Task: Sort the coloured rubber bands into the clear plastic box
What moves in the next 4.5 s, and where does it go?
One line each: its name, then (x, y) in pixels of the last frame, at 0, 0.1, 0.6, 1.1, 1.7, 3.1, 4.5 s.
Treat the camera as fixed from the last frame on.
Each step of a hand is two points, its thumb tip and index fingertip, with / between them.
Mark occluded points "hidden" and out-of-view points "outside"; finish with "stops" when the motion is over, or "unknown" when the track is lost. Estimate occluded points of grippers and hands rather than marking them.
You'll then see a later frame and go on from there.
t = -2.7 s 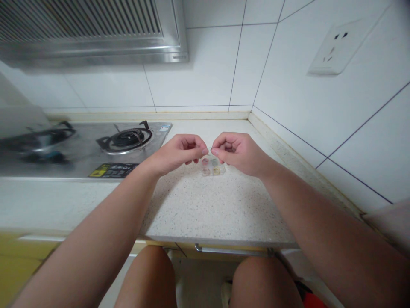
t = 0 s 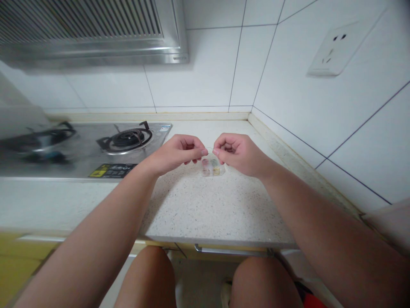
right hand: (212, 152)/(216, 155) (212, 152)/(216, 154) (215, 158)/(219, 157) (214, 160)/(222, 158) (215, 159)/(220, 158) (211, 156)/(215, 159) (213, 152)/(217, 155)

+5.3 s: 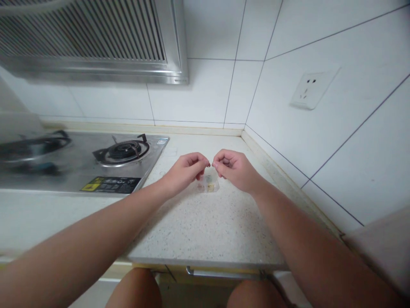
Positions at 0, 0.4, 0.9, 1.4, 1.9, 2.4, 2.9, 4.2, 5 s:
white rubber band: (211, 165) (208, 167) (207, 169) (203, 172) (203, 172) (202, 173) (204, 171) stops
left hand: (210, 162)/(207, 169) (202, 169)/(202, 173) (206, 179)/(204, 167) (204, 178)/(203, 172) (203, 177)/(202, 172) (203, 178)/(201, 172) (203, 175)/(201, 178) (203, 170)/(200, 179) (204, 171)/(200, 176)
right hand: (212, 164)/(214, 167) (212, 164)/(214, 168) (210, 167)/(213, 172) (206, 172)/(208, 177) (205, 171)/(208, 176) (205, 171)/(207, 176) (207, 171)/(209, 176) (209, 175)/(208, 175) (207, 169)/(209, 175)

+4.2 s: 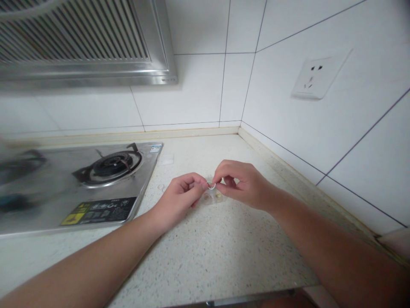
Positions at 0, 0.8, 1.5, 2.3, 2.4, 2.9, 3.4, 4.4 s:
white rubber band: (163, 187) (163, 187) (163, 187) (163, 187) (163, 187) hidden hidden (205, 188)
left hand: (210, 182)/(207, 191) (211, 183)/(206, 188) (207, 181)/(202, 186) (181, 169)/(180, 169) (174, 166)/(173, 167) (164, 184)/(167, 185) (167, 187)/(167, 188) (206, 184)/(202, 183)
right hand: (217, 186)/(216, 186) (214, 180)/(217, 186) (217, 175)/(221, 180) (221, 174)/(221, 177) (222, 173)/(222, 176) (224, 174)/(223, 177) (223, 176)/(223, 178) (210, 183)/(212, 191)

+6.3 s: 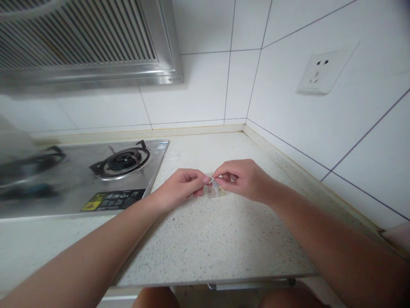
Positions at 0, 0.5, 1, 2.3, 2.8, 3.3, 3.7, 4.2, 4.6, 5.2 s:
white rubber band: (211, 181) (211, 178) (211, 178) (201, 176) (202, 178) (211, 180) (213, 181) (211, 179) (212, 178) (211, 184)
left hand: (211, 179)/(207, 190) (211, 178)/(206, 184) (211, 179)/(206, 184) (205, 174)/(202, 180) (206, 176)/(204, 182) (208, 178)/(205, 184) (210, 179)/(205, 186) (208, 177)/(203, 181) (208, 184)/(206, 179) (208, 187)/(206, 186)
right hand: (216, 181)/(215, 180) (217, 178)/(216, 178) (215, 179)/(216, 182) (216, 182)/(212, 168) (216, 181)/(213, 174) (214, 190)/(207, 176) (214, 190)/(208, 178) (215, 184)/(212, 173) (215, 181)/(213, 172) (213, 187)/(210, 183)

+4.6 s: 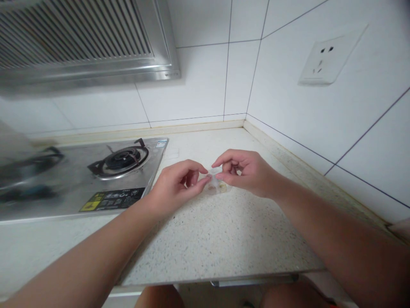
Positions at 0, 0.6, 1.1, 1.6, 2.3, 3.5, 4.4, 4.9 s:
white rubber band: (213, 175) (211, 181) (210, 175) (211, 174) (214, 167) (216, 164) (208, 177) hidden
left hand: (208, 181)/(207, 176) (208, 184)/(206, 183) (207, 179)/(206, 178) (207, 178)/(205, 179) (209, 179)/(206, 182) (210, 179)/(207, 183) (210, 174)/(206, 184) (204, 166)/(202, 174)
right hand: (216, 178)/(213, 169) (213, 184)/(210, 180) (213, 179)/(213, 180) (214, 175)/(216, 178) (217, 164)/(220, 168) (219, 165)/(221, 168) (215, 183)/(213, 182) (222, 164)/(219, 160)

